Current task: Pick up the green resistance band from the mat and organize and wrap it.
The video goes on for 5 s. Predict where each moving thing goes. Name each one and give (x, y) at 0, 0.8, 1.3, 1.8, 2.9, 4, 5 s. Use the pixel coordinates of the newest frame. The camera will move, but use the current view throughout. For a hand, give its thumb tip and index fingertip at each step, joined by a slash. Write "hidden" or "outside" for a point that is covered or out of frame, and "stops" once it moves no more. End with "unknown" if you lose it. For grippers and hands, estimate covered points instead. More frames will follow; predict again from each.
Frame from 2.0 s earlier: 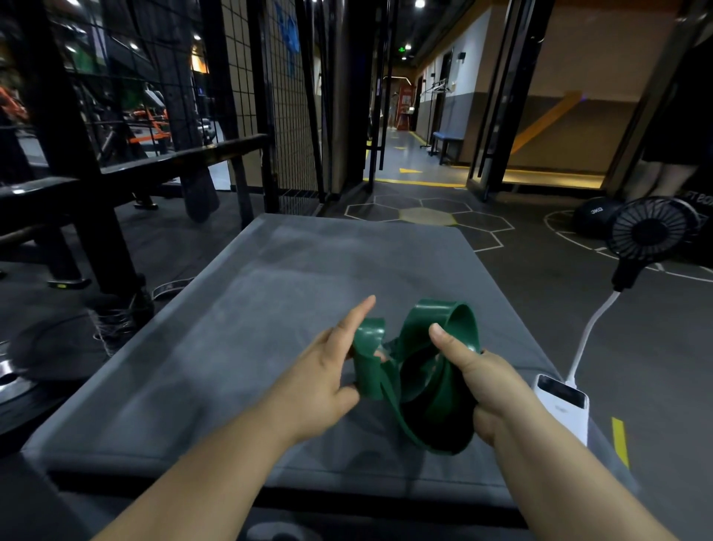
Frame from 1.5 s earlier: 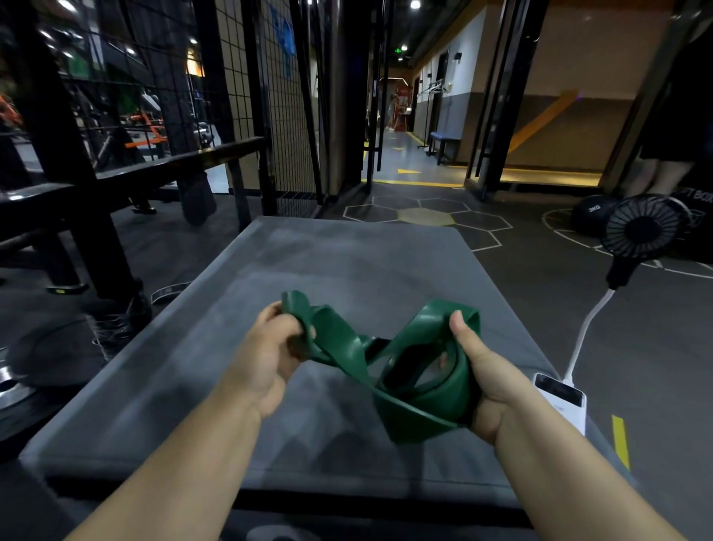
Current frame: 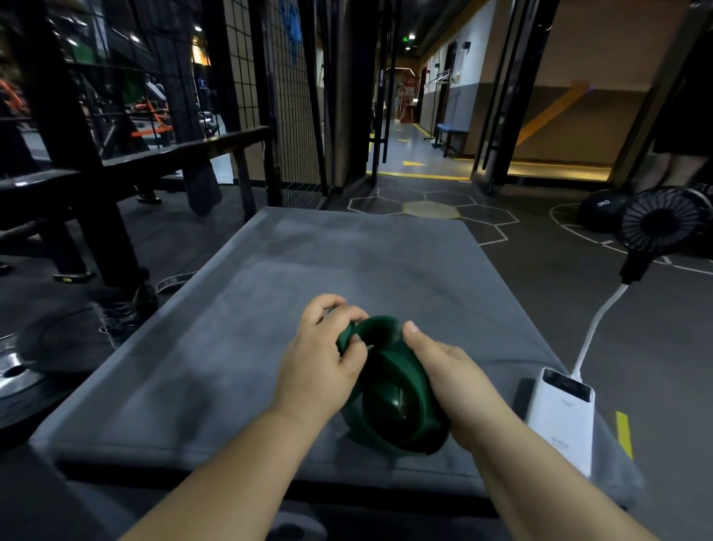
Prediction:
dark green resistance band: (393, 387) (402, 396) (414, 377) (400, 389) (406, 381) (384, 380) (357, 359)
left hand: (362, 341)/(366, 321) (383, 348)/(388, 337) (384, 358)/(371, 320) (383, 372)/(346, 346) (376, 386)/(386, 375) (408, 399)/(393, 378) (313, 338)/(346, 328)
right hand: (393, 320)/(389, 360) (440, 304)/(387, 340) (440, 307)/(405, 337) (418, 317)/(388, 357) (414, 314)/(389, 342) (402, 337)/(364, 348) (396, 347)/(384, 342)

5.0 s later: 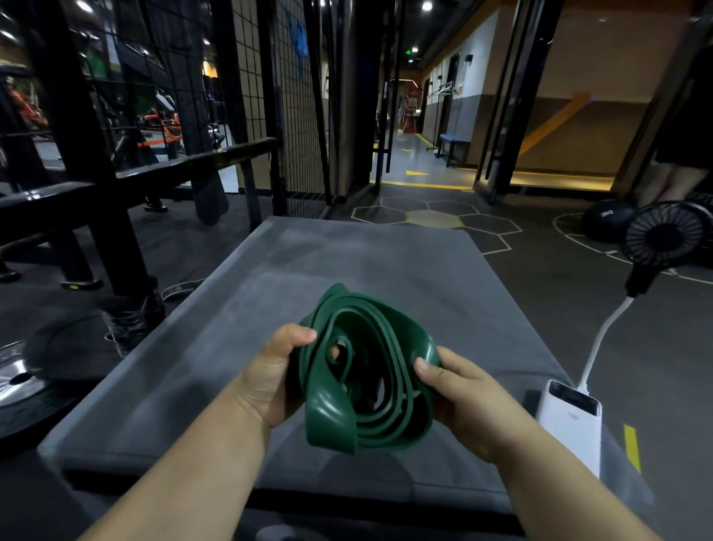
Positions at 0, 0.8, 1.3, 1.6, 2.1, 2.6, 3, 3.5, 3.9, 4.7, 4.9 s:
dark green resistance band: (365, 370) (364, 353) (355, 384) (372, 429) (377, 435) (364, 372) (388, 373) (403, 390) (411, 393) (400, 381) (396, 378)
left hand: (324, 349)/(355, 339) (316, 332)/(340, 318) (324, 354)/(353, 353) (367, 402)/(385, 390) (373, 394)/(395, 392) (373, 337)/(376, 355) (353, 365)/(374, 371) (398, 370)/(364, 373) (400, 381)/(381, 371) (346, 351)/(367, 349) (341, 308)/(366, 349)
right hand: (404, 358)/(391, 353) (428, 377)/(449, 374) (396, 436)/(394, 392) (392, 390)/(383, 324) (388, 386)/(430, 377) (369, 353)/(376, 366) (367, 372)/(397, 346) (389, 372)/(387, 355) (399, 383)/(396, 362) (429, 376)/(402, 353) (437, 372)/(406, 344)

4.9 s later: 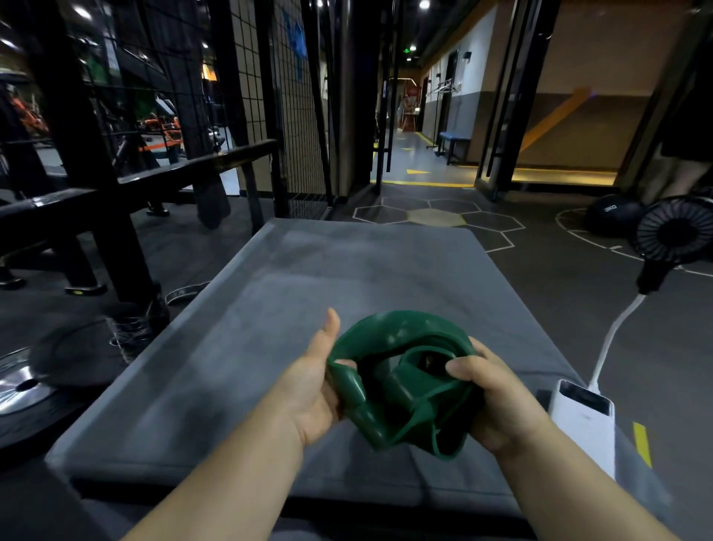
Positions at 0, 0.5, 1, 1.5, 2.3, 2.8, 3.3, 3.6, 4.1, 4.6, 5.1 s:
dark green resistance band: (405, 382) (420, 385) (426, 386) (408, 411) (366, 413) (250, 386) (86, 396) (30, 394) (87, 400) (56, 282) (48, 236)
left hand: (347, 312)/(374, 353) (372, 347)/(373, 372) (377, 358)/(401, 366) (392, 369)/(398, 327) (369, 374)/(335, 330) (264, 390)/(259, 368) (112, 343)/(112, 340) outside/(97, 314) outside/(122, 288) (49, 192)/(88, 238) outside/(67, 203)
right hand: (447, 375)/(414, 347) (456, 371)/(422, 340) (451, 366)/(431, 341) (422, 393)/(406, 353) (361, 385)/(363, 353) (213, 369)/(262, 347) (130, 350)/(71, 351) outside/(32, 327) (65, 339)/(27, 252) outside/(71, 228) outside/(71, 184)

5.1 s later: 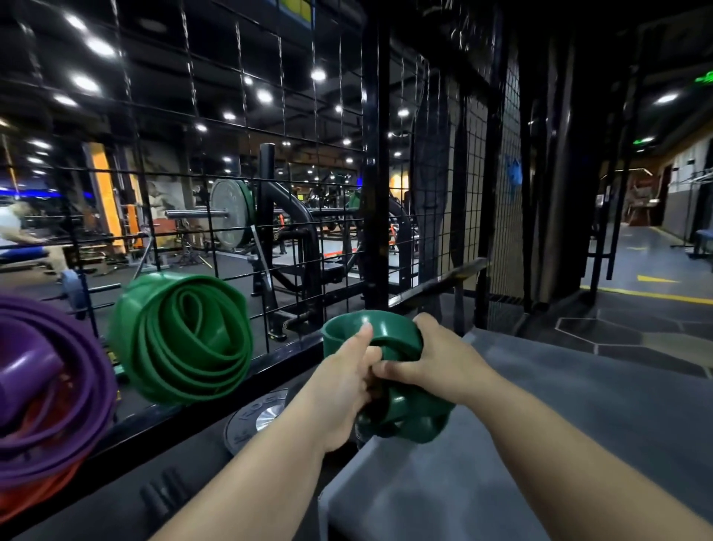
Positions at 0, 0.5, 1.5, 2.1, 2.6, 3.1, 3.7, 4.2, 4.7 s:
dark green resistance band: (396, 376) (415, 403) (469, 528) (455, 517) (461, 473) (484, 483) (486, 493) (460, 473) (471, 488)
left hand: (365, 326)/(402, 354) (400, 376)/(410, 392) (457, 479)/(474, 501) (433, 475)/(446, 491) (452, 457)/(454, 455) (456, 455)/(461, 444) (450, 455)/(437, 441) (402, 417)/(419, 424) (410, 420)/(428, 433)
right hand: (370, 367)/(404, 341) (391, 392)/(415, 361) (474, 489)/(449, 462) (433, 461)/(431, 427) (513, 454)/(498, 426) (608, 494)/(608, 488) (592, 470)/(585, 486) (566, 522)/(568, 492) (582, 481)/(606, 520)

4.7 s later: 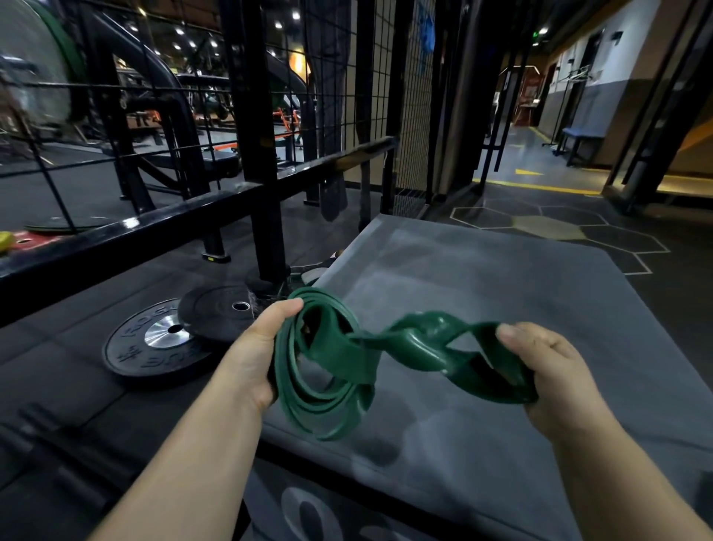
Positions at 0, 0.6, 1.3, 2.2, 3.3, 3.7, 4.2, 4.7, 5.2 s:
dark green resistance band: (373, 359) (390, 364) (386, 360) (343, 376) (413, 375) (389, 344) (425, 380) (430, 392) (398, 364)
left hand: (305, 299)/(327, 311) (342, 345)/(342, 333) (282, 296)/(282, 315) (228, 291)/(227, 298) (304, 297)/(306, 298) (232, 283)/(238, 295) (367, 357)/(367, 348) (361, 283)/(387, 315) (341, 262)/(385, 284)
right hand: (489, 331)/(506, 363) (505, 328)/(522, 318) (509, 354)/(555, 360) (589, 451)/(590, 420) (642, 337)/(638, 341) (630, 356)/(594, 350) (578, 309)/(543, 309) (547, 324)/(564, 361) (409, 411)/(406, 352)

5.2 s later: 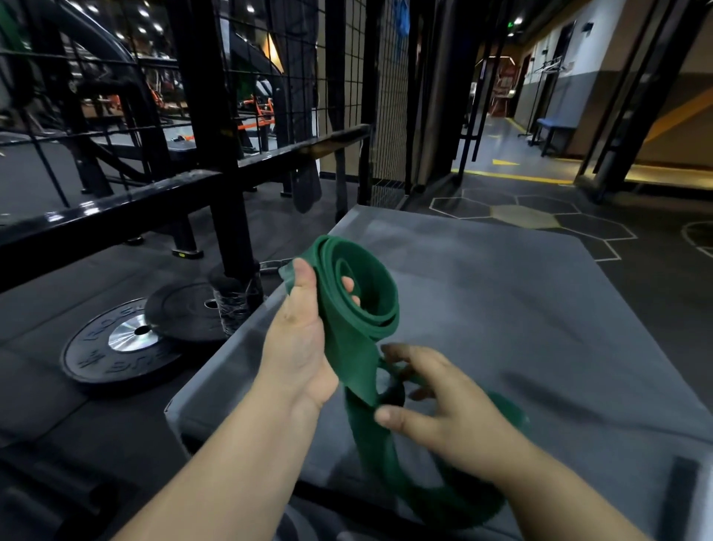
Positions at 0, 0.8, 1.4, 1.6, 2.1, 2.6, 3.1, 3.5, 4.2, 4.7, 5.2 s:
dark green resistance band: (365, 368) (341, 335) (323, 340) (295, 318) (383, 350) (423, 410) (413, 438) (413, 448) (414, 386) (367, 354) (391, 369)
left hand: (301, 257)/(351, 280) (240, 225)/(287, 248) (202, 225)/(244, 242) (163, 218)/(203, 235) (314, 267)/(353, 317) (432, 404)/(436, 401) (408, 458)/(414, 448) (387, 486)/(406, 472) (439, 390)/(476, 375) (398, 351)/(412, 337) (371, 326)/(392, 312)
right hand: (378, 420)/(377, 353) (401, 423)/(385, 406) (430, 504)/(419, 446) (426, 445)/(432, 425) (476, 378)/(468, 380) (500, 392)/(486, 365) (491, 440)/(446, 383) (490, 435)/(459, 393) (447, 405)/(399, 351) (428, 378)/(439, 338) (424, 375)/(416, 365)

